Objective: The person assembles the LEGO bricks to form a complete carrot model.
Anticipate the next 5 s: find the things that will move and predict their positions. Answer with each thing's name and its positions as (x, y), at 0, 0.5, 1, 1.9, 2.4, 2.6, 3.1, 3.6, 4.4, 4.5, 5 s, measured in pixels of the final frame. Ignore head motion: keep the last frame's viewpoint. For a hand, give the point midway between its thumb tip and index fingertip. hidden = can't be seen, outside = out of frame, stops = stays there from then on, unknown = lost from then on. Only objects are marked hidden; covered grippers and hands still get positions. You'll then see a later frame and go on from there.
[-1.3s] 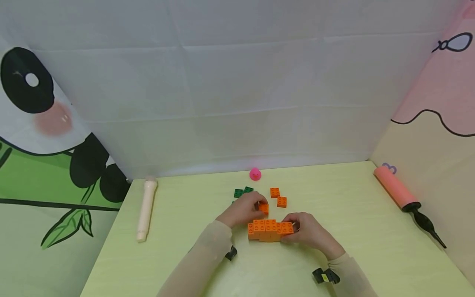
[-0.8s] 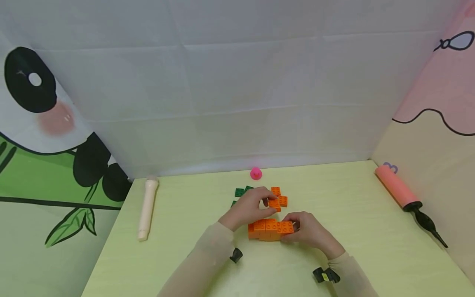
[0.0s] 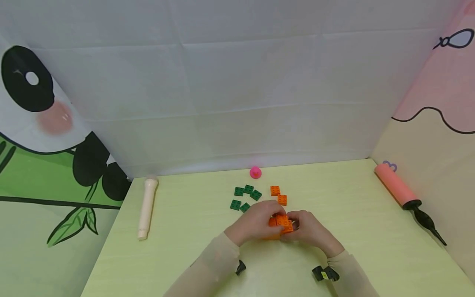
left hand: (276, 222) (275, 224) (274, 225) (275, 226) (275, 226) (274, 226) (275, 225) (272, 218) (268, 187) (269, 188) (263, 196)

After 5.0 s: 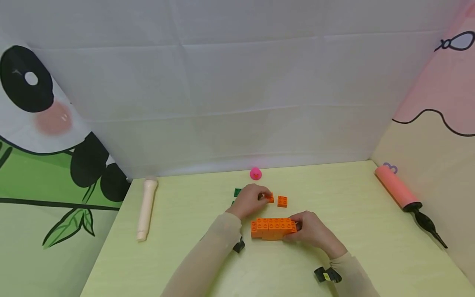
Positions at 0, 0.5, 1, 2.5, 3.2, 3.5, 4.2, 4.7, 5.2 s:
small orange LEGO brick: (270, 199) (268, 197) (268, 198) (265, 215) (267, 218) stops
left hand: (263, 198) (264, 197) (263, 198) (261, 217) (264, 219) (263, 219) (263, 221) (264, 220) (265, 213)

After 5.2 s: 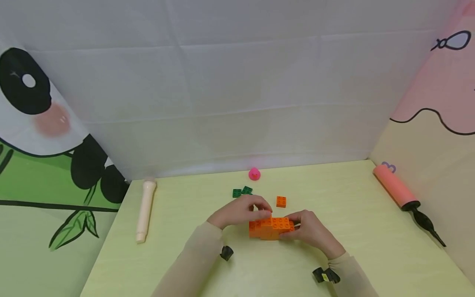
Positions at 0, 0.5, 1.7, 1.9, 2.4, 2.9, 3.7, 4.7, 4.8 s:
small orange LEGO brick: (281, 201) (282, 202) (269, 203) (270, 201) (276, 206) (278, 217) (276, 219) stops
left hand: (264, 214) (272, 204) (266, 205) (267, 202) (272, 208) (272, 218) (272, 221) stops

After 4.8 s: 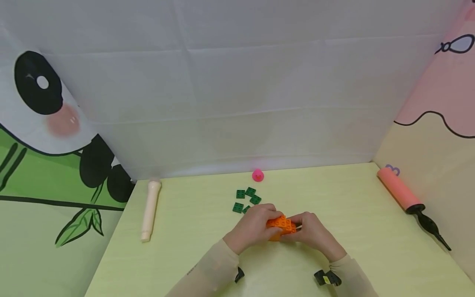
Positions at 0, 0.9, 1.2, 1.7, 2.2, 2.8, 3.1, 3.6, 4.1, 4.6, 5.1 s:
orange LEGO carrot body: (279, 231) (276, 230) (275, 229) (273, 228) (271, 228) (265, 229) (262, 229) stops
small orange LEGO brick: (288, 224) (287, 223) (288, 222) (287, 222) (286, 222) (280, 223) (276, 223) stops
small orange LEGO brick: hidden (268, 220) (268, 219) (267, 218) (266, 219) (260, 221) (257, 221) (255, 221) stops
small orange LEGO brick: (280, 221) (280, 220) (279, 220) (279, 219) (278, 219) (272, 220) (268, 221) (266, 221) (265, 221) stops
small green LEGO brick: (255, 200) (255, 200) (255, 200) (255, 200) (255, 200) (255, 200) (255, 200) (255, 200) (255, 200) (258, 199) (268, 197)
left hand: (276, 222) (273, 222) (270, 222) (266, 222) (258, 224) (250, 227) (248, 228) (246, 229) (244, 228) (245, 225) (244, 224)
right hand: (274, 232) (274, 230) (274, 229) (273, 228) (271, 229) (266, 230) (263, 230) (261, 203) (249, 199) (251, 201) (260, 200)

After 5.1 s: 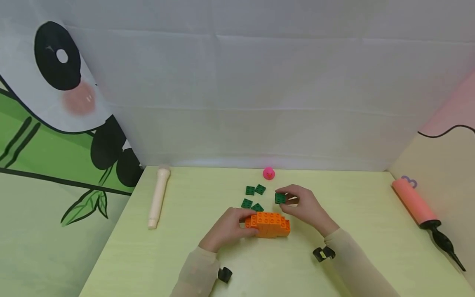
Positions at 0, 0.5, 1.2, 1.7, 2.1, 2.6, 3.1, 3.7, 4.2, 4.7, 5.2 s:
small green LEGO brick: (280, 198) (285, 215) stops
left hand: (253, 222) (253, 222) (253, 222) (254, 222) (254, 222) (254, 222) (255, 222) (255, 223) (251, 221) (243, 202) (241, 208)
right hand: (271, 199) (274, 216) (272, 217) stops

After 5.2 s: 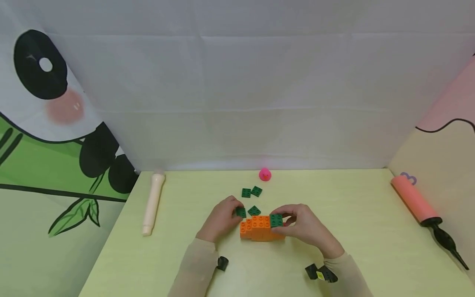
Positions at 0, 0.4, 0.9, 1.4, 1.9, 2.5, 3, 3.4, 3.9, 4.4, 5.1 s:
orange LEGO carrot body: (262, 230) (261, 230) (258, 239) (258, 240) (258, 239) (257, 240) (258, 239) (259, 240) (258, 240) stops
small orange LEGO brick: (258, 221) (256, 222) (253, 229) stops
small orange LEGO brick: (267, 221) (266, 222) (263, 230) stops
small green LEGO brick: (276, 220) (275, 220) (272, 229) stops
small green LEGO brick: (240, 212) (238, 208) (243, 223) (246, 227) stops
small green LEGO brick: (254, 211) (254, 211) (254, 211) (254, 211) (254, 211) (254, 211) (254, 211) (254, 211) (254, 211) (254, 211) (244, 218)
left hand: (236, 212) (234, 209) (240, 225) (242, 228) (241, 229) (242, 230) (243, 229) (245, 229) (240, 212) (245, 217) (242, 218)
right hand: (264, 223) (263, 223) (260, 232) stops

